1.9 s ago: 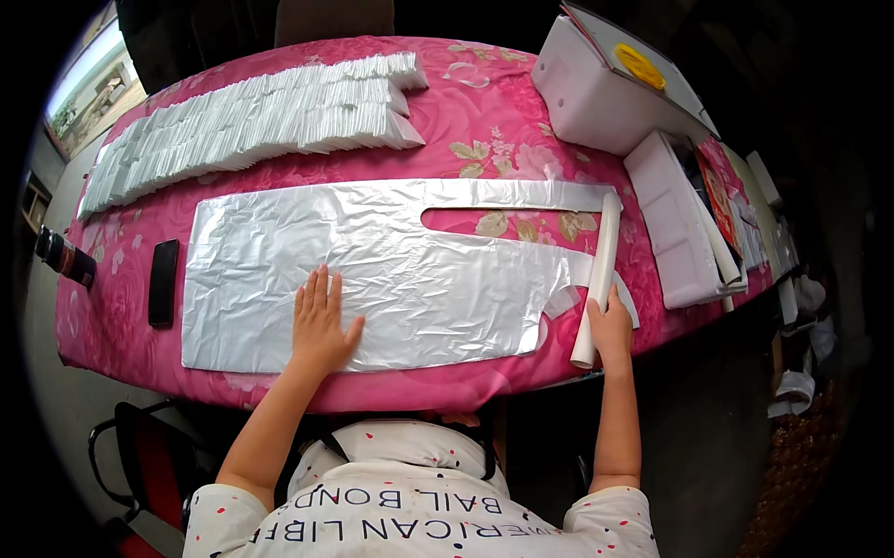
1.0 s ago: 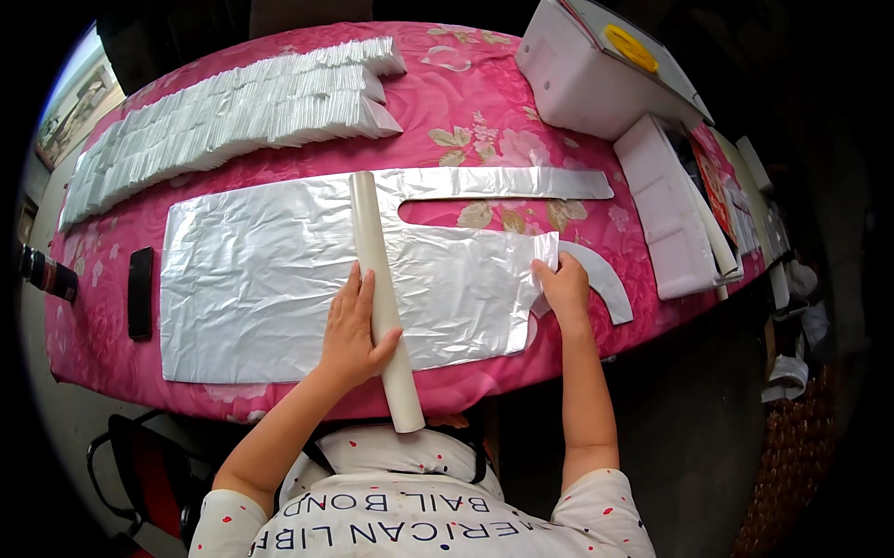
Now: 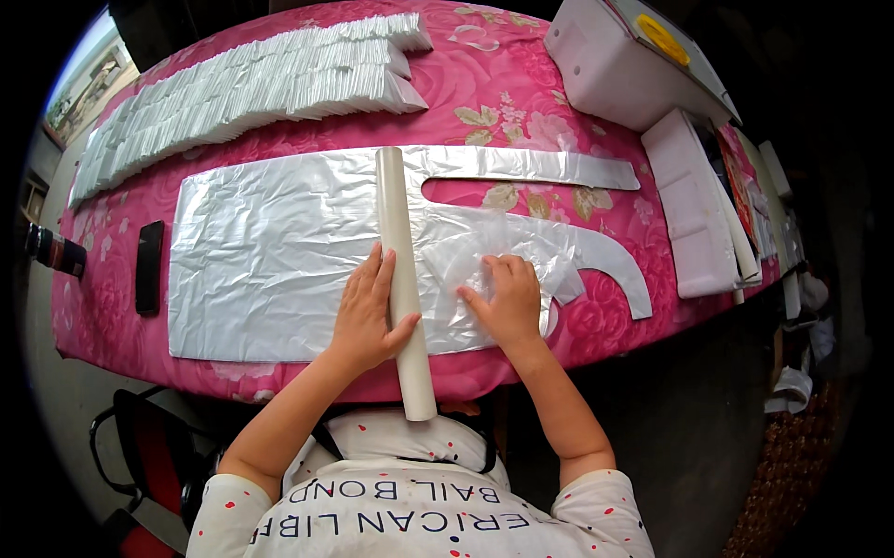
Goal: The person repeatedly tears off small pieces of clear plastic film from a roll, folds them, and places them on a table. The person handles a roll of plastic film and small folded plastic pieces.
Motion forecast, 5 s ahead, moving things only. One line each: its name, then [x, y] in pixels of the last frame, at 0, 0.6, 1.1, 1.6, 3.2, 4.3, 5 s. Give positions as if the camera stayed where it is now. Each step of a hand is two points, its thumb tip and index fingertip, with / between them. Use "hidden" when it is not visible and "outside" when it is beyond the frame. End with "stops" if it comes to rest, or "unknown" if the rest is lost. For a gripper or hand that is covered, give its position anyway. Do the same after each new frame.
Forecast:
thin translucent plastic apron sheet: [433, 265] [433, 263] [435, 263] [438, 262] [438, 292] [439, 283] [353, 279]
left hand: [410, 317]/[390, 249] [414, 317]/[391, 250] [414, 319]/[391, 252] [412, 318]/[391, 252] [428, 335]/[435, 329] [401, 334]/[402, 321] [301, 312]/[302, 314]
right hand: [473, 283]/[487, 261] [471, 286]/[483, 272] [537, 247]/[554, 242] [629, 255]/[633, 249] [468, 284]/[455, 279] [528, 270]/[527, 266] [416, 398]/[442, 398]

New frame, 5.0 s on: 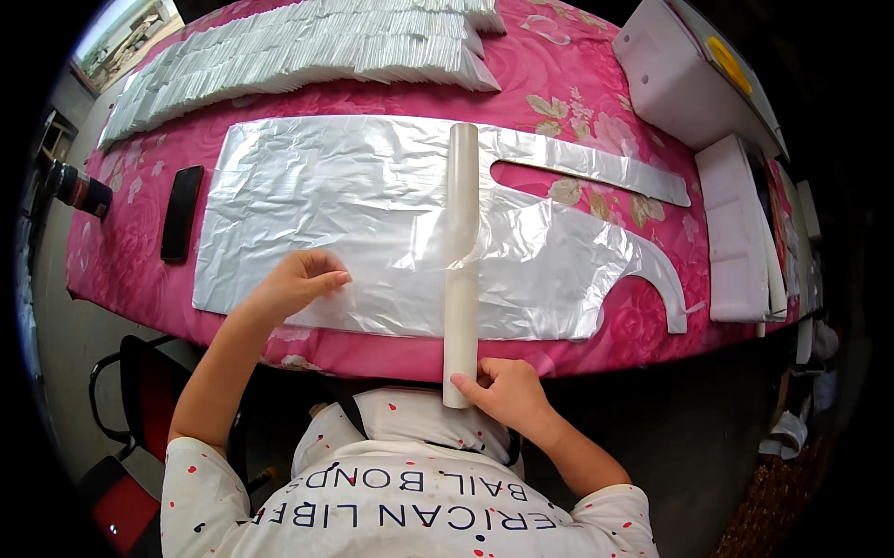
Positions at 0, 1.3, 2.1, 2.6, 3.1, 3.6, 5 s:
cream plastic tube roller: [462, 262] [469, 267] [468, 255] [468, 255] [468, 255] [477, 262] [260, 249]
thin translucent plastic apron sheet: [405, 251] [386, 225] [393, 230] [365, 207] [331, 219] [360, 214] [288, 232]
left hand: [346, 278]/[345, 281] [451, 276]/[455, 233] [452, 279]/[456, 236] [458, 277]/[463, 234] [406, 196]/[425, 166] [455, 211]/[458, 169] [263, 347]/[234, 303]
right hand: [454, 382]/[477, 384] [464, 222]/[482, 227] [703, 162]/[693, 145] [248, 220]/[253, 210] [415, 310]/[407, 271] [458, 331]/[452, 297] [263, 264]/[246, 230]

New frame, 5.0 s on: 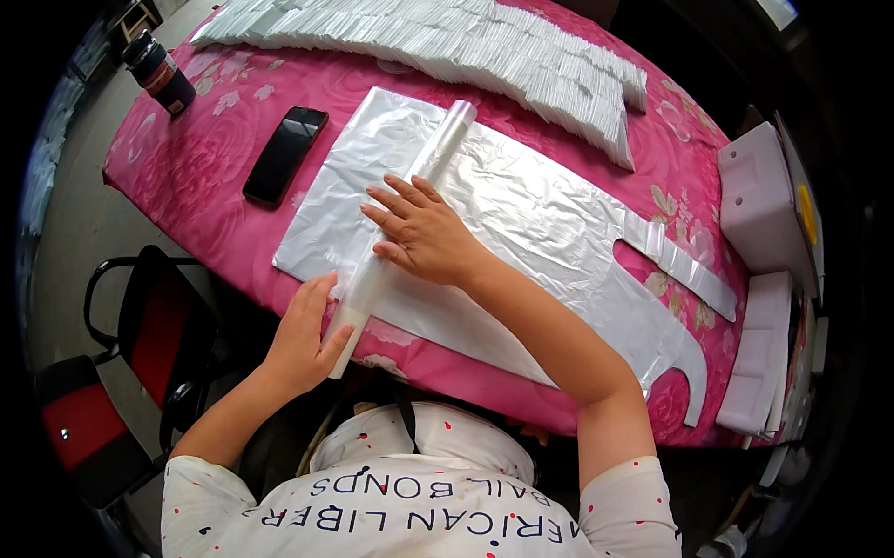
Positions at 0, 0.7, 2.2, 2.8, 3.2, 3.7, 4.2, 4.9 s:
cream plastic tube roller: [395, 237] [460, 242] [552, 304] [477, 314] [471, 342] [458, 345] [488, 351] [537, 312]
thin translucent plastic apron sheet: [401, 220] [460, 216] [534, 260] [480, 295] [500, 302] [482, 321] [597, 297] [559, 280]
left hand: [346, 332]/[328, 274] [360, 403]/[416, 357] [423, 402]/[482, 458] [424, 374]/[418, 380] [414, 398]/[405, 393] [413, 400]/[403, 398] [383, 416]/[381, 398] [488, 371]/[520, 342]
right hand: [377, 247]/[367, 203] [495, 218]/[411, 172] [486, 438]/[477, 409] [502, 361]/[519, 336] [451, 351]/[457, 335] [573, 265]/[566, 274] [677, 267]/[674, 271] [619, 224]/[616, 227]

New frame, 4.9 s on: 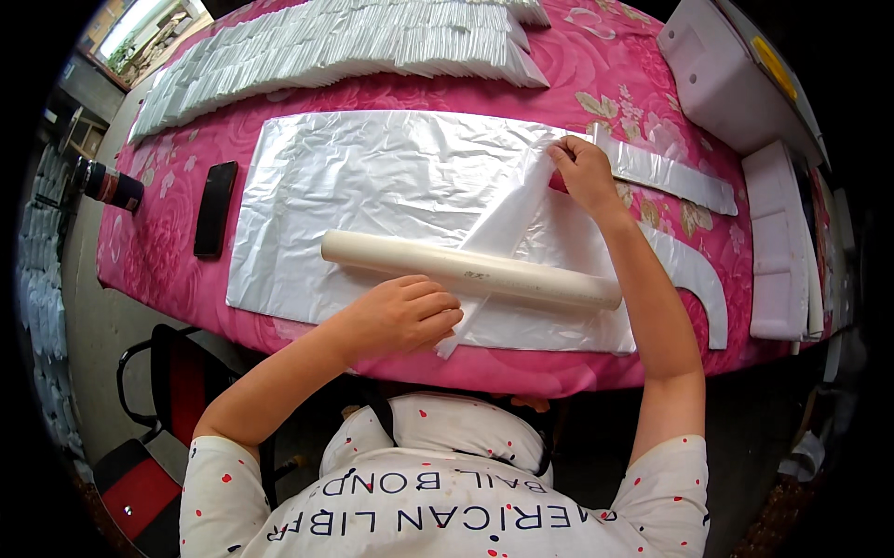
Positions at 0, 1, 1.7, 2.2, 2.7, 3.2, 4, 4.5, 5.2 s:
cream plastic tube roller: [472, 272] [619, 216] [497, 183] [496, 173] stops
thin translucent plastic apron sheet: [500, 230] [491, 249] [485, 267] [485, 277] [484, 307] [492, 241] [495, 234] [495, 247] [487, 269]
left hand: [439, 348]/[461, 309] [469, 393]/[496, 333] [471, 376]/[500, 347] [451, 382]/[480, 363] [448, 341]/[475, 303] [469, 283]/[461, 238] [483, 308]/[484, 260] [469, 289]/[482, 266] [465, 312]/[466, 270]
right hand: [550, 148]/[552, 152] [621, 239]/[631, 202] [518, 201]/[504, 164] [514, 307]/[471, 282] [504, 321]/[488, 299] [502, 265]/[506, 279] [508, 289]/[494, 257] [528, 266]/[499, 246] [508, 290]/[505, 291]

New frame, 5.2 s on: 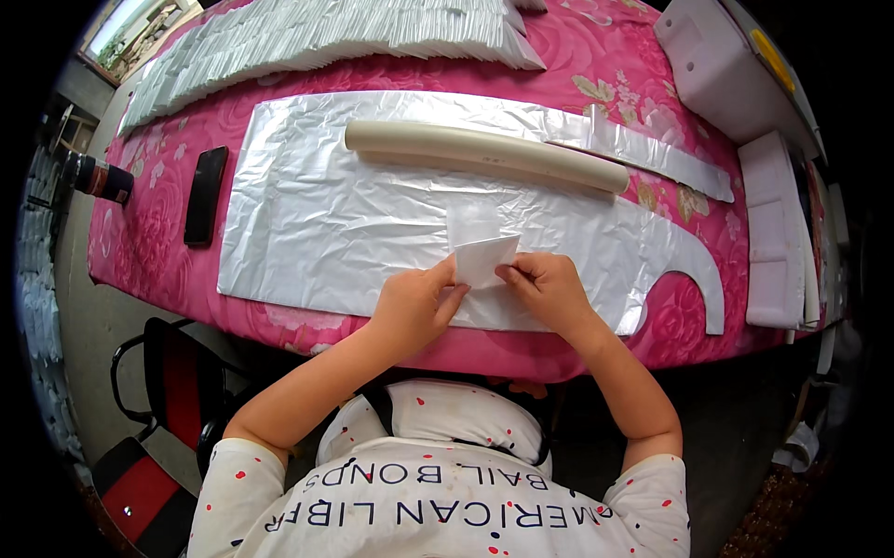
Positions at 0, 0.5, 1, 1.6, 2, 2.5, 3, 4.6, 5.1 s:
cream plastic tube roller: [492, 152] [492, 152] [492, 152] [492, 152] [492, 152] [492, 152] [492, 152] [531, 252] [534, 251]
thin translucent plastic apron sheet: [482, 251] [472, 244] [481, 243] [479, 250] [447, 241] [385, 362] [591, 75] stops
thin translucent plastic apron sheet: [408, 212] [408, 212] [408, 212] [408, 212] [408, 212] [408, 212] [408, 212] [481, 203] [592, 254]
left hand: [461, 296]/[461, 252] [461, 268]/[432, 214] [505, 288]/[477, 214] [490, 305]/[464, 225] [396, 375]/[407, 372] [382, 372]/[383, 359] [401, 359]/[409, 335] [539, 313]/[547, 241] [559, 306]/[552, 258]
right hand: [504, 273]/[501, 274] [490, 249]/[504, 269] [492, 252]/[500, 266] [521, 274]/[527, 264] [402, 271]/[411, 220] [402, 350]/[398, 340] [600, 77]/[600, 80] [696, 273]/[701, 264] [569, 305]/[579, 294]

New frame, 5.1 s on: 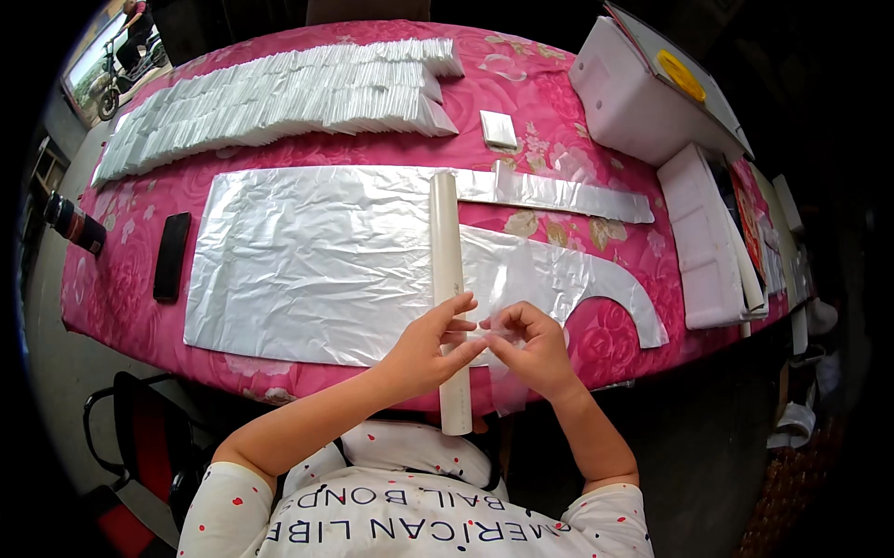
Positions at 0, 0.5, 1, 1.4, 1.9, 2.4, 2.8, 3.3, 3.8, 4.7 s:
cream plastic tube roller: [450, 296] [445, 301] [449, 306] [438, 303] [441, 306] [441, 306] [441, 306] [447, 306] [331, 293] [215, 292]
thin translucent plastic apron sheet: [475, 286] [373, 277] [367, 261] [366, 259] [369, 265] [360, 255] [344, 250] [343, 252] [326, 278] [218, 267]
left hand: [476, 341]/[469, 300] [249, 295]/[247, 287] [429, 311]/[432, 270] [427, 315]/[427, 274] [426, 319]/[427, 275] [427, 318]/[430, 274] [429, 318]/[433, 273] [412, 199]/[430, 209] [267, 237]/[289, 241] [244, 391]/[222, 349]
right hand: [485, 338]/[493, 328] [451, 399]/[472, 383] [442, 409]/[462, 404] [437, 233]/[437, 263] [593, 179]/[585, 169] [370, 172]/[357, 160] [241, 302]/[237, 276] [462, 341]/[456, 304] [279, 409]/[253, 373] [210, 280]/[237, 222]

